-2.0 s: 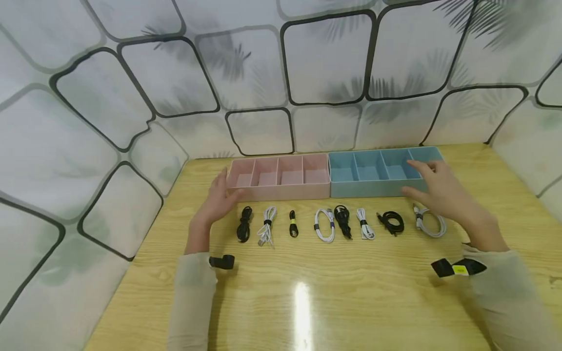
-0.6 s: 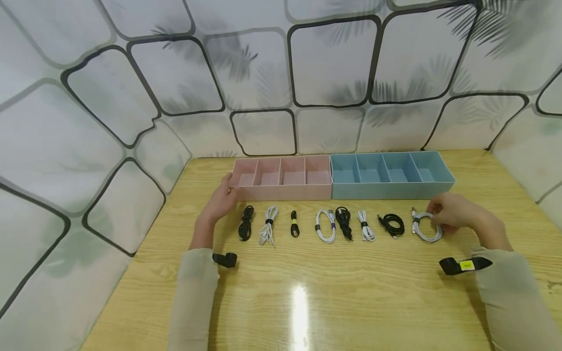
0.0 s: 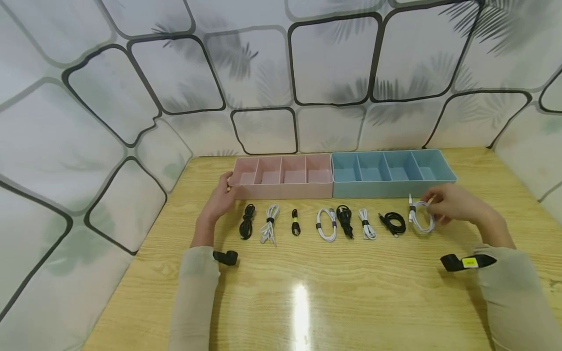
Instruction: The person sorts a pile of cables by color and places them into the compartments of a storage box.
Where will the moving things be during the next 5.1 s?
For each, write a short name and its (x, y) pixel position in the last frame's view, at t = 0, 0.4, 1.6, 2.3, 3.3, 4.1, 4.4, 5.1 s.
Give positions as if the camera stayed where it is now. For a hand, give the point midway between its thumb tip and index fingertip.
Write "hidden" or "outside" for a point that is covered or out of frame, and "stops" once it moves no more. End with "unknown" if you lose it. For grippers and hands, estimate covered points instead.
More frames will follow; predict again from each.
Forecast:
light grey coiled cable: (421, 216) (402, 206) (335, 164) (324, 165) (320, 169) (319, 176) stops
right hand: (422, 206) (404, 198) (340, 158) (329, 157) (324, 160) (334, 158) (343, 160) (359, 176)

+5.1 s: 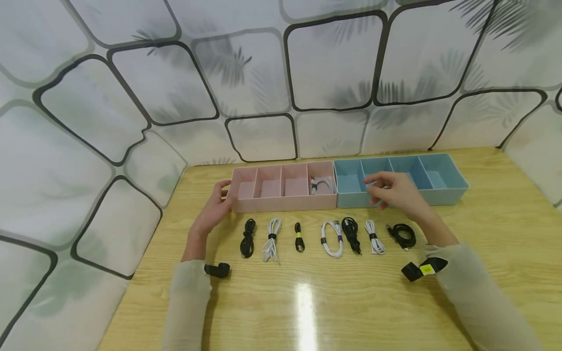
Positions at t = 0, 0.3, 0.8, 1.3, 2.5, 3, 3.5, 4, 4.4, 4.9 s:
small white bundled cable: (373, 237) (373, 237) (373, 237) (373, 237) (374, 236) (374, 235) (373, 232) (372, 227) (370, 222) (359, 210)
right hand: (365, 186) (367, 192) (370, 208) (369, 225) (363, 232) (364, 230) (366, 225) (365, 219) (363, 215) (354, 203)

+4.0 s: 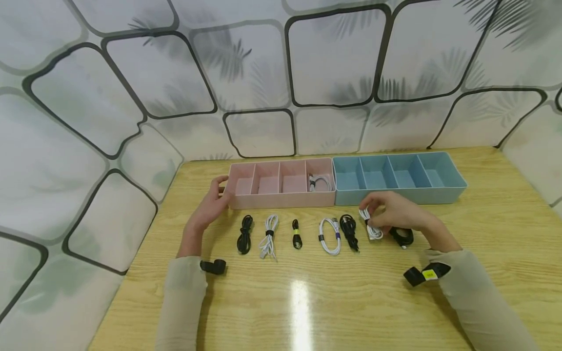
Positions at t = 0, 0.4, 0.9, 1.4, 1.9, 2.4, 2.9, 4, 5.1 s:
small white bundled cable: (371, 224) (368, 219) (358, 207) (347, 196) (333, 189) (319, 181) (312, 178) (307, 175) (304, 174)
right hand: (364, 217) (362, 213) (352, 200) (344, 188) (330, 181) (317, 172) (309, 169) (304, 166) (303, 165)

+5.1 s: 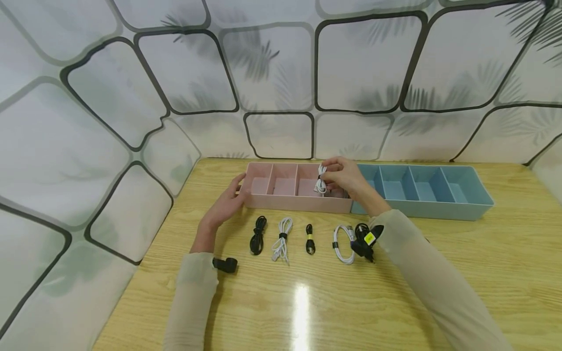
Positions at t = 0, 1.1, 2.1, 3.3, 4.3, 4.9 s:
small white bundled cable: (321, 179) (312, 188) stops
right hand: (320, 170) (323, 170) (326, 172) (335, 203) (342, 227) (340, 231)

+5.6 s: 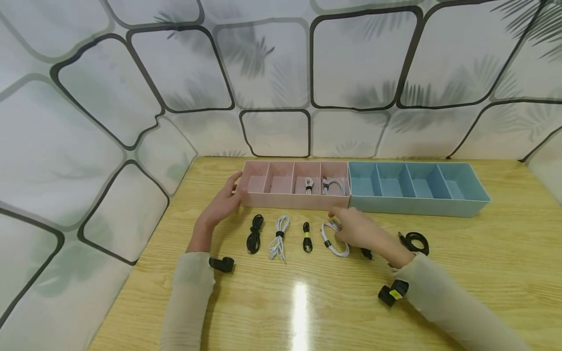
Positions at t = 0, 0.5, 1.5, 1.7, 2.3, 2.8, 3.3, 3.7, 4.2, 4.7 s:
white oval looped cable: (335, 239) (330, 236) (313, 215) (311, 210) (306, 198) (302, 192) (299, 175) (293, 173) (290, 171) (288, 174)
right hand: (332, 224) (330, 223) (317, 209) (314, 204) (312, 194) (308, 188) (306, 171) (300, 169) (296, 167) (294, 169)

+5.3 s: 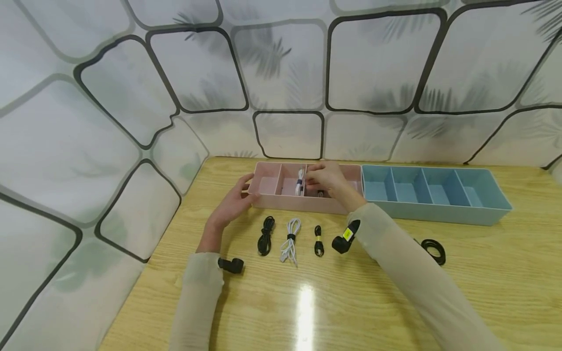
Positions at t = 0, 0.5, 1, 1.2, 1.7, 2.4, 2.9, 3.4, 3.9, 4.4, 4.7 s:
right hand: (305, 173) (306, 174) (307, 174) (306, 173) (305, 173) (302, 179) (299, 197) (295, 217) (287, 230) (285, 234) (284, 234)

